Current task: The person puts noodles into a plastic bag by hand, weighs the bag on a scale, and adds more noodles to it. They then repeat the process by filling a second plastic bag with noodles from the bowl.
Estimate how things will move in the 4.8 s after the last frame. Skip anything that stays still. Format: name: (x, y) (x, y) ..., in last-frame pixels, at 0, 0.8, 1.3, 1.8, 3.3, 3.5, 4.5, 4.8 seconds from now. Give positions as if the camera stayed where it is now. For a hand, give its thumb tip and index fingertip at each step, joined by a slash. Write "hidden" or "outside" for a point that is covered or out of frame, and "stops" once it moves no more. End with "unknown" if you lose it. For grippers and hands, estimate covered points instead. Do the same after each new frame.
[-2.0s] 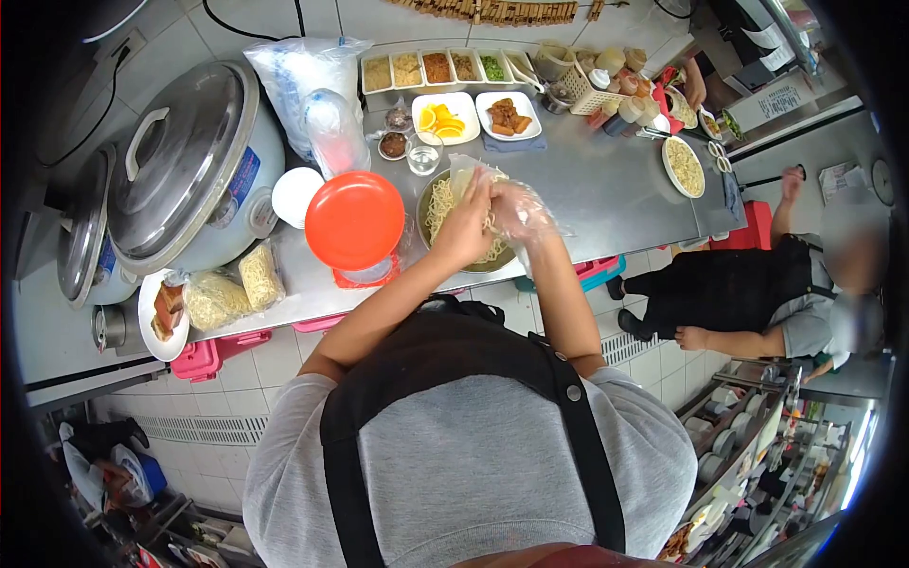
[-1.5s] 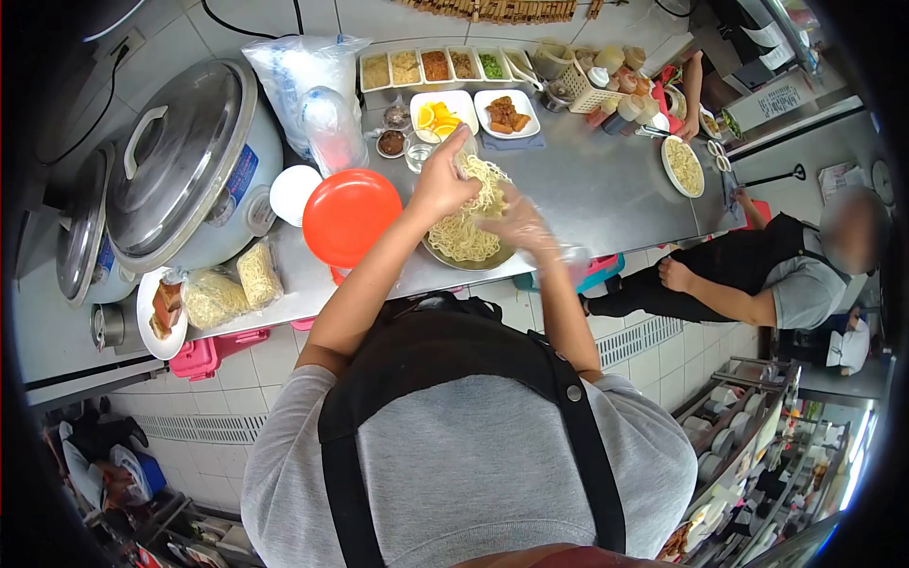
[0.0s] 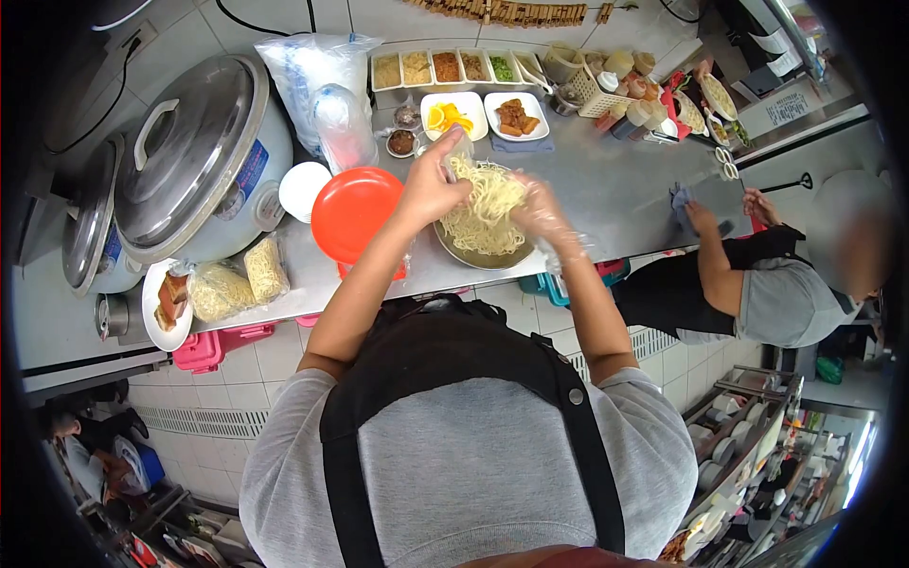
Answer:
clear plastic bag: (462, 173) (452, 179) (468, 180) (466, 168) (357, 213) (355, 211) (342, 215) (336, 223)
bunch of yellow noodles: (484, 210) (482, 241) (482, 230) (481, 230) (463, 253) stops
left hand: (465, 187)/(462, 140) (480, 218)/(502, 175) (467, 195)/(474, 143) (471, 182)/(480, 129) (319, 188)/(308, 151) (315, 191)/(300, 159) (319, 221)/(303, 179) (311, 227)/(298, 187)
right hand: (500, 209)/(495, 189) (474, 199)/(469, 190) (481, 212)/(483, 175) (488, 191)/(480, 182) (397, 174)/(397, 156) (391, 174)/(394, 159) (346, 191)/(322, 161) (434, 272)/(433, 258)

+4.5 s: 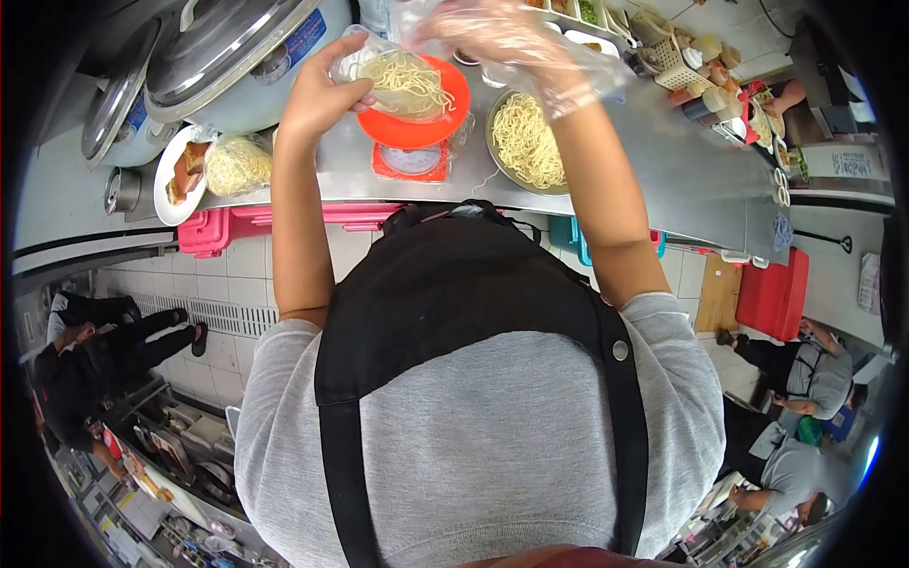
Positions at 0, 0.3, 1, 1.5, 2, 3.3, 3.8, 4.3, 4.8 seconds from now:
clear plastic bag: (398, 81) (389, 87) (434, 65) (568, 111) (553, 134) (520, 68) stops
bunch of yellow noodles: (530, 142) (530, 142) (530, 142) (530, 142) (530, 142) (535, 153) (552, 130) (546, 143) (542, 149)
left hand: (370, 79)/(364, 37) (360, 84)/(355, 45) (435, 64)/(443, 15) (571, 103)/(583, 53) (551, 136)/(568, 92) (516, 63)/(504, 9) (498, 58)/(486, 3) (509, 56)/(498, 2) (505, 63)/(491, 5)
right hand: (418, 31)/(398, 0) (480, 174)/(483, 160) (528, 123)/(535, 119) (583, 138)/(594, 97) (560, 132)/(549, 122) (536, 126)/(556, 99) (578, 119)/(584, 90) (572, 136)/(579, 134) (550, 119)/(557, 111)

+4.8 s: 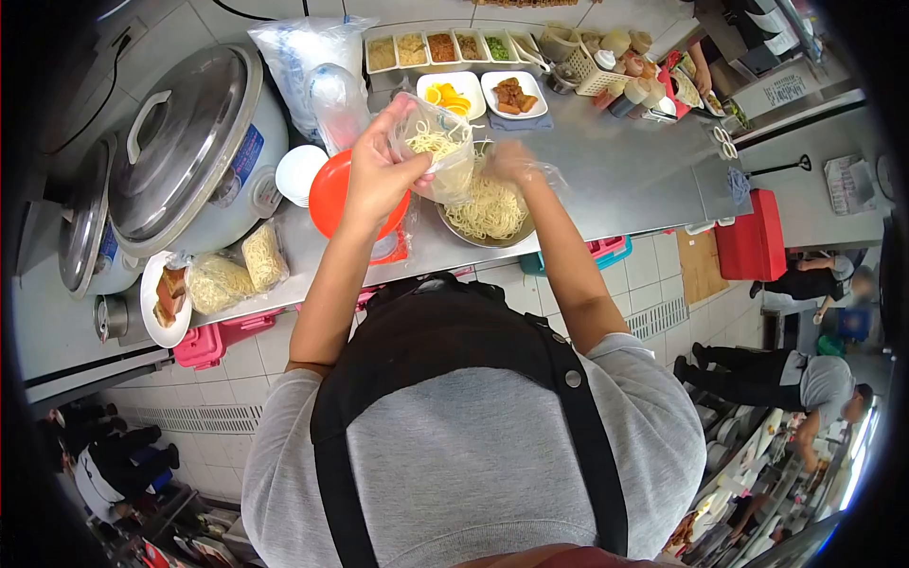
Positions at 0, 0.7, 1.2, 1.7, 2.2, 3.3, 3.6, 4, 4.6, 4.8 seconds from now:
right hand: (487, 173)/(491, 162) (494, 180)/(488, 160) (495, 181)/(501, 162) (500, 169)/(492, 153) (487, 183)/(484, 161) (488, 177)/(495, 151) (504, 172)/(500, 149) (477, 216)/(476, 168) (487, 200)/(485, 169) (501, 189)/(498, 173)

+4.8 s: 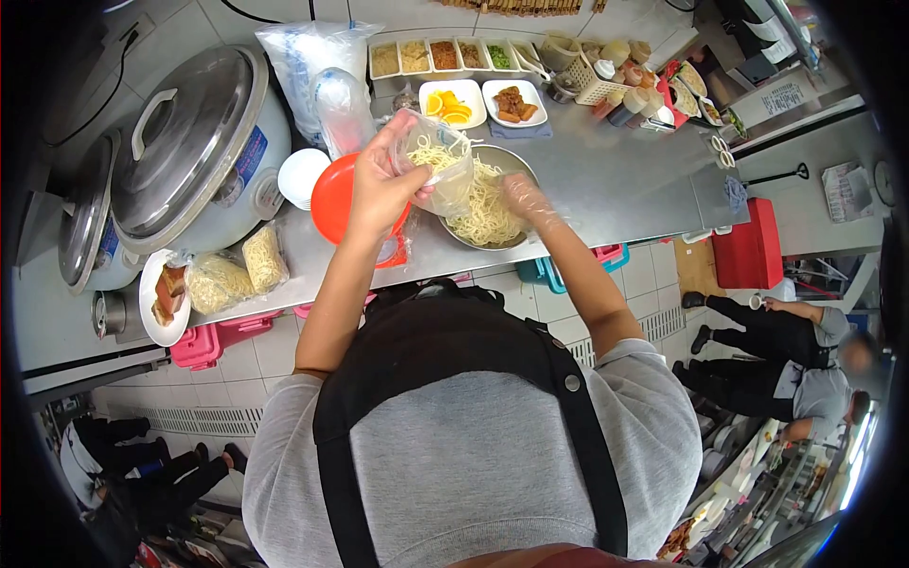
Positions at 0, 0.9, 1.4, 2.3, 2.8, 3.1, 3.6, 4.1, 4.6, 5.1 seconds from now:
clear plastic bag: (438, 165) (444, 152) (380, 144) (345, 183) (347, 187) (347, 193) (347, 201) (343, 201) (343, 205) (315, 221)
left hand: (427, 169)/(404, 114) (436, 154)/(417, 100) (374, 138)/(348, 85) (330, 173)/(306, 135) (327, 171)/(309, 133) (320, 171)/(306, 134) (320, 177)/(306, 138) (325, 177)/(308, 138) (308, 179)/(306, 146) (278, 171)/(284, 156)
right hand: (500, 196)/(498, 180) (535, 161)/(527, 151) (550, 51)/(545, 46) (332, 148)/(320, 114) (344, 118)/(352, 131) (347, 109)/(356, 139) (346, 122)/(361, 144) (350, 113)/(367, 141) (337, 109)/(355, 140) (319, 231)/(317, 199)

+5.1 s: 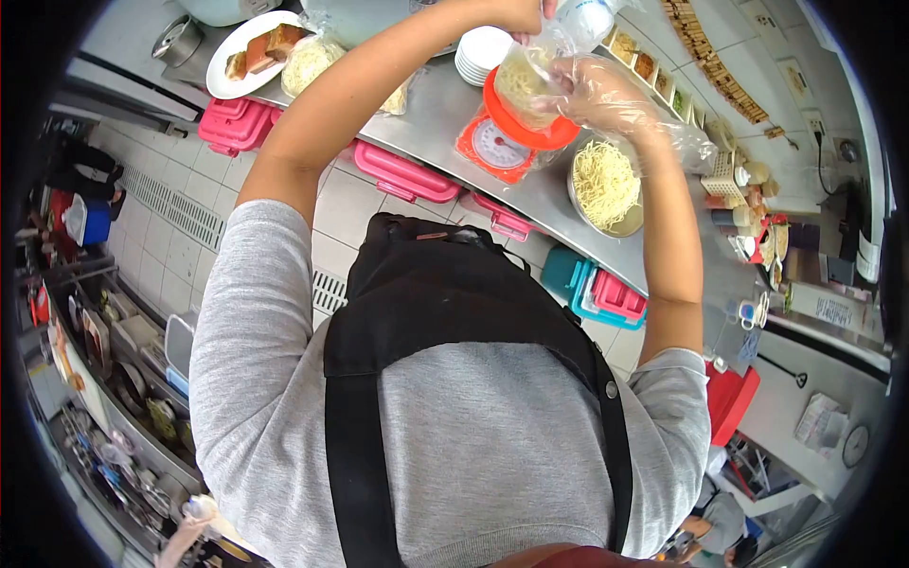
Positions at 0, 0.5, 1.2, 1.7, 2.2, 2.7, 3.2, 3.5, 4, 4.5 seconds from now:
clear plastic bag: (531, 80) (474, 99) (409, 128) (422, 125) (437, 127) (423, 137) (414, 135) (429, 107) (434, 96) (434, 96)

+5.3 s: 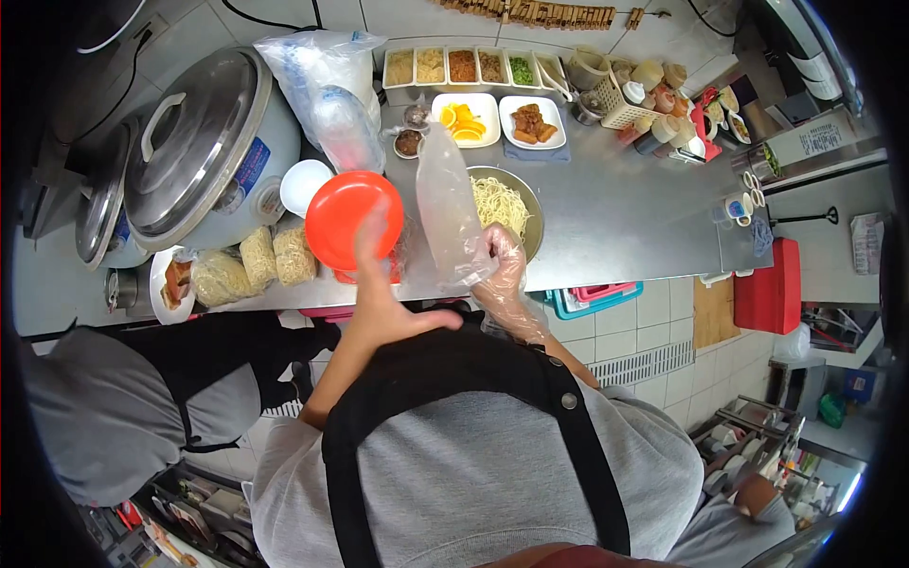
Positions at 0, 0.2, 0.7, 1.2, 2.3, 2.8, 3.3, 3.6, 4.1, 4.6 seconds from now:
clear plastic bag: (449, 206) (409, 202) (272, 207) (255, 216) (233, 228) (245, 223) (247, 223) (255, 217) (258, 221) (264, 217)
bunch of yellow noodles: (498, 207) (498, 207) (477, 219) (480, 224) (487, 212) (481, 221) (484, 220) (485, 218) (484, 211) (485, 229)
left hand: (397, 242)/(337, 211) (373, 247)/(355, 216) (287, 248)/(270, 227) (273, 259)/(251, 241) (256, 268)/(230, 253) (261, 262)/(239, 246) (263, 263)/(242, 247) (267, 255)/(250, 241) (270, 260)/(254, 247) (274, 256)/(254, 239)
right hand: (458, 252)/(480, 258) (458, 240)/(468, 242) (461, 226)/(510, 188) (476, 234)/(498, 193) (491, 215)/(488, 180) (476, 227)/(478, 191) (483, 226)/(496, 197) (489, 222)/(500, 188) (492, 208)/(498, 179) (462, 204)/(480, 186)

